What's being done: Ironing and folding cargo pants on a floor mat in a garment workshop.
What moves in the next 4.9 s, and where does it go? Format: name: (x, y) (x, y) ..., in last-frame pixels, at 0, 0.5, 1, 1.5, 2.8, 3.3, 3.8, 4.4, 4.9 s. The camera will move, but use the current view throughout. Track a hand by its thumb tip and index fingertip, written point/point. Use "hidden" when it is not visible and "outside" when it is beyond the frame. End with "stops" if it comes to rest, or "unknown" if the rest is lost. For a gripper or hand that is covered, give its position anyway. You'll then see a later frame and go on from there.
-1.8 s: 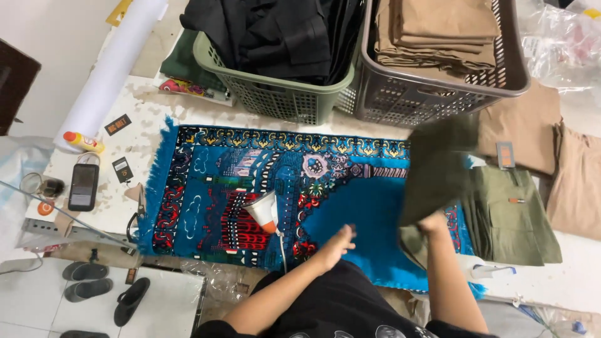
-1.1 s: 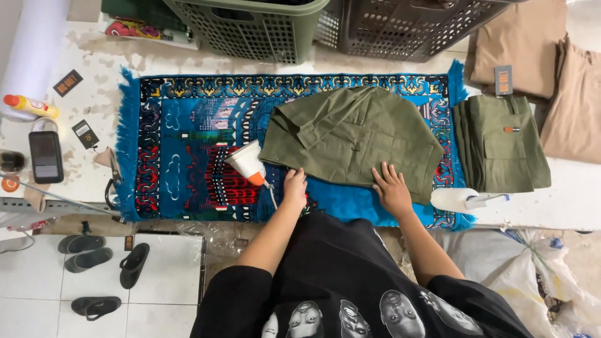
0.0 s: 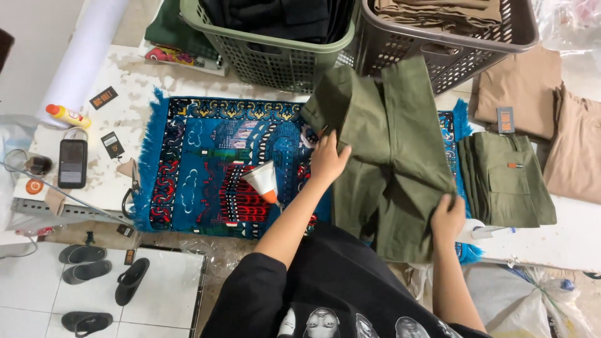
olive green cargo pants: (387, 158) (376, 170) (380, 162) stops
white and orange clothes iron: (262, 181) (262, 181) (262, 181) (262, 181) (155, 195) (157, 190) stops
left hand: (351, 147)/(334, 131) (300, 315)/(320, 322) (239, 272)/(285, 299) (254, 239)/(242, 253) (149, 213)/(141, 204) (139, 214)/(130, 201) (78, 212)/(69, 203) (78, 194)/(61, 177) (83, 196)/(62, 177)
right hand: (448, 194)/(453, 195) (395, 235)/(405, 216) (396, 238)/(406, 215) (394, 230)/(404, 214) (392, 230)/(403, 211) (389, 227)/(400, 211) (383, 240)/(399, 216) (372, 242)/(390, 220) (373, 241)/(390, 222)

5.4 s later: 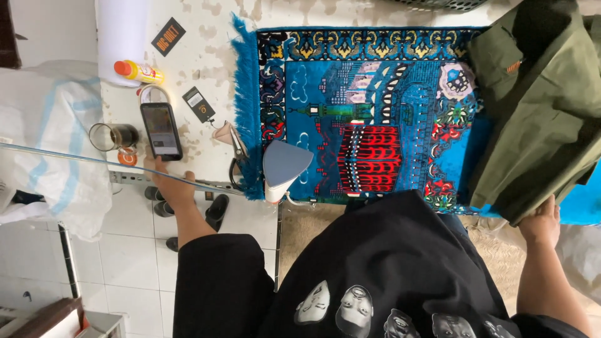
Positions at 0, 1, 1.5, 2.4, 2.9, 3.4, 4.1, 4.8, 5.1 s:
olive green cargo pants: (540, 108) (540, 108) (540, 108) (525, 128) (451, 137) (478, 141) (480, 158) (486, 155) (502, 158)
left hand: (187, 173)/(157, 156) (204, 207)/(180, 214) (383, 225)/(383, 236) (449, 189)/(435, 189) (391, 239)/(378, 233) (450, 156)/(429, 142) (424, 167)/(430, 163) (472, 148)/(471, 143) (499, 158)/(494, 152)
right hand: (520, 216)/(550, 189) (536, 205)/(550, 190) (569, 195)/(595, 186) outside (547, 195)/(551, 180) (565, 202)/(563, 193) (529, 215)/(535, 187) (507, 190)/(509, 177) (497, 186)/(494, 178)

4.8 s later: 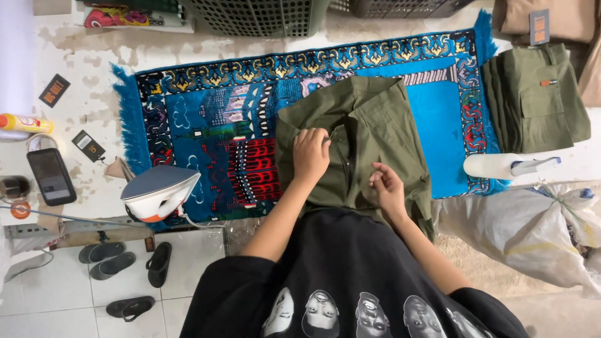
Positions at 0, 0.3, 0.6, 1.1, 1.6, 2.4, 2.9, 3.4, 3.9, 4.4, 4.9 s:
left hand: (329, 143)/(326, 139) (336, 145)/(332, 141) (341, 147)/(338, 146) (333, 145)/(332, 144) (348, 135)/(348, 134) (379, 178)/(352, 176) (359, 176)/(354, 184) (371, 185)/(355, 192) (377, 201)/(355, 203) (393, 156)/(400, 128) (397, 168)/(388, 161)
right hand: (376, 176)/(373, 164) (349, 171)/(343, 164) (351, 155)/(349, 142) (366, 149)/(370, 146) (360, 163)/(361, 152) (366, 160)/(364, 158) (367, 159)/(370, 163) (369, 142)/(371, 142) (389, 139)/(376, 123) (397, 159)/(395, 168) (407, 179)/(402, 181)

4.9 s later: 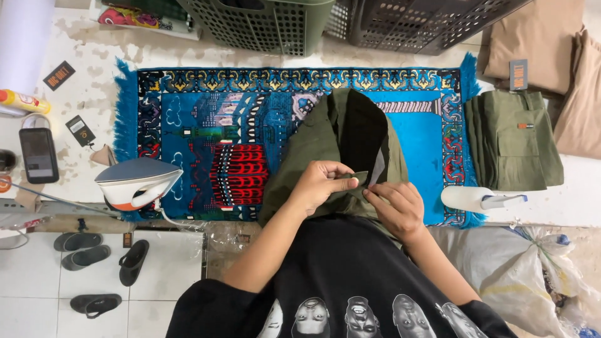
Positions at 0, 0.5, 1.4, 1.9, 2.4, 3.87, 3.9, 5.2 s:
left hand: (363, 182)/(357, 175) (371, 196)/(365, 190) (366, 197)/(362, 194) (364, 205)/(362, 188) (354, 188)/(356, 184) (341, 181)/(346, 181) (341, 181)/(346, 182) (331, 183)/(335, 181)
right hand: (370, 194)/(366, 195) (369, 218)/(363, 216) (374, 195)/(368, 206) (374, 190)/(370, 198) (359, 187)/(362, 190) (353, 180)/(355, 172) (353, 180)/(353, 175) (348, 176)/(351, 183)

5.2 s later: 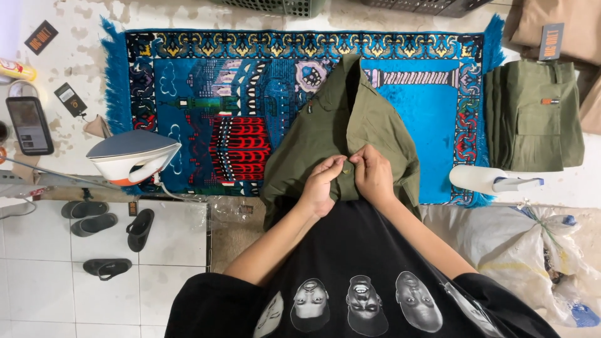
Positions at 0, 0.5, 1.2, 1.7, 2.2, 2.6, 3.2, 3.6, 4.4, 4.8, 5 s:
olive green cargo pants: (341, 138) (340, 137) (344, 136) (357, 132) (358, 133) (359, 135) (358, 131) (357, 135) (355, 136) stops
left hand: (336, 160)/(339, 158) (357, 164)/(353, 157) (341, 155)/(343, 155) (336, 169)/(332, 170) (328, 167)/(336, 167) (326, 173)/(332, 173) (330, 163)/(333, 177) (328, 161)/(330, 169) (335, 163)/(340, 171) (340, 166)/(342, 171) (343, 169)/(343, 173)
right hand: (354, 154)/(356, 162) (366, 151)/(361, 160) (340, 175)/(354, 167) (342, 175)/(346, 168) (342, 176)/(348, 165) (340, 177)/(344, 167) (341, 175)/(343, 170) (338, 180)/(341, 171) (336, 184)/(350, 185) (344, 182)/(360, 184) (344, 180)/(360, 182)

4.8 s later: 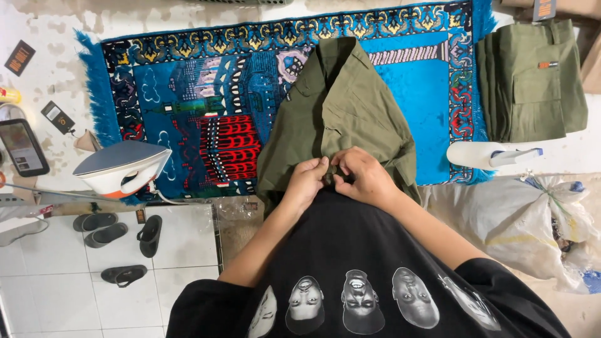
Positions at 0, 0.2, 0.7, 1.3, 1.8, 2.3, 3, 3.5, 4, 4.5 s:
left hand: (330, 158)/(334, 162) (334, 161)/(335, 165) (339, 174)/(339, 170) (342, 170)/(338, 160) (335, 170)/(337, 168) (338, 166)/(343, 161) (360, 181)/(356, 174) (357, 189)/(351, 182) (357, 170)/(358, 177) (347, 160)/(350, 165)
right hand: (333, 176)/(349, 176) (333, 173)/(350, 174) (337, 168)/(349, 170) (341, 169)/(353, 167) (338, 171)/(349, 167) (345, 158)/(335, 142) (360, 174)/(361, 167) (361, 176)/(362, 176) (357, 173)/(347, 173) (344, 173)/(354, 164)

